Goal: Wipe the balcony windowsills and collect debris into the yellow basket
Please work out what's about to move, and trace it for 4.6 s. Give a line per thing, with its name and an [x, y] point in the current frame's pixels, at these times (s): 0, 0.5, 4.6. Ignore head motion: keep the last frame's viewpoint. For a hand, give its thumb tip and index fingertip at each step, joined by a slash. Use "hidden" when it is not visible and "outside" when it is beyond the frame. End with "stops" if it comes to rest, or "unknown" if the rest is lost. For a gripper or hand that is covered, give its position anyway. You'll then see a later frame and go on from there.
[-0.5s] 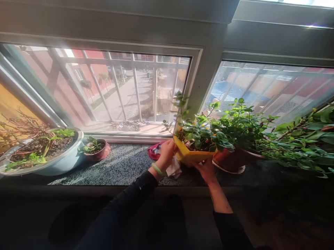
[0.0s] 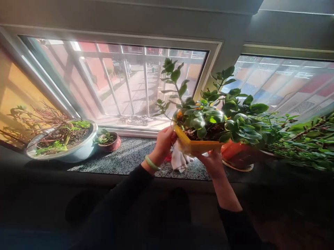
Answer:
yellow pot with leafy plant: [198, 139] [142, 144] [133, 140]
left hand: [178, 124]/[171, 136] [119, 133]/[114, 145] [198, 124]/[204, 130]

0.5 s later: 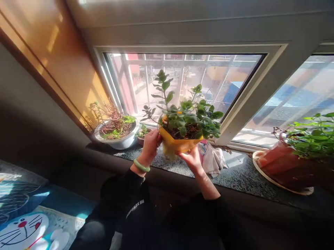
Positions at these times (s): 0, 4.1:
yellow pot with leafy plant: [180, 140] [167, 136]
left hand: [163, 127]/[158, 138] [238, 128]/[243, 136]

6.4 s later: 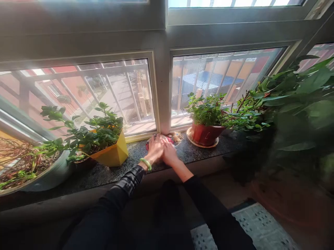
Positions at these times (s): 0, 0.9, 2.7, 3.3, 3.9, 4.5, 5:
grey-white rag: [163, 151] [160, 144] hidden hidden hidden hidden hidden
right hand: [161, 147]/[160, 139] [163, 150]/[160, 141] outside unknown

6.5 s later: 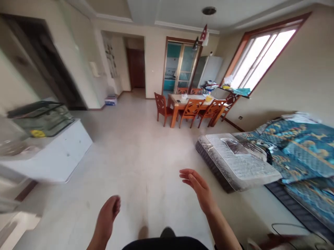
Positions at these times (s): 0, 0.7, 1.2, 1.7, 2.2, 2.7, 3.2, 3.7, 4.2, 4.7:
yellow perforated basket: [208, 99] [208, 99] [208, 99] [208, 99] [208, 99] [208, 99] [210, 97] [187, 94] [175, 106] [168, 122]
right hand: [191, 172]/[183, 171] [191, 103]/[188, 105] [200, 96]/[198, 97] [205, 87]/[204, 89] [206, 84]/[205, 86] [210, 90]/[209, 92] [209, 91]/[209, 92] [194, 86]/[193, 87] [182, 95]/[179, 97] [172, 105]/[168, 110]

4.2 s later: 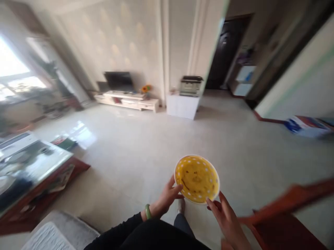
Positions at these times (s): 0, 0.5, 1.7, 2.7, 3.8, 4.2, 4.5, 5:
yellow perforated basket: [197, 178] [141, 132] [80, 105] [47, 106] outside outside outside outside
left hand: [185, 184]/[183, 172] [132, 127]/[131, 131] [72, 98]/[70, 102] [39, 98]/[38, 102] outside outside outside outside
right hand: [208, 198]/[211, 187] [143, 125]/[145, 125] [79, 96]/[81, 99] [44, 95]/[46, 98] outside outside outside outside

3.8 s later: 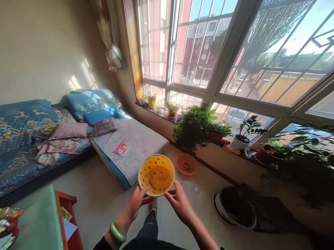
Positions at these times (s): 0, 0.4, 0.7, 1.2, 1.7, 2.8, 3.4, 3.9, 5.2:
yellow perforated basket: [157, 175] [169, 129] [172, 118] [168, 106] [162, 104] [153, 118] stops
left hand: [150, 185]/[147, 176] [164, 133]/[161, 131] [169, 121]/[166, 120] [166, 109]/[163, 109] [160, 105]/[158, 106] [150, 117]/[152, 117] stops
right hand: [166, 190]/[169, 177] [175, 133]/[176, 132] [177, 119]/[177, 120] [173, 107]/[172, 106] [166, 106]/[166, 105] [159, 112]/[160, 112] [160, 109]/[161, 108] unknown

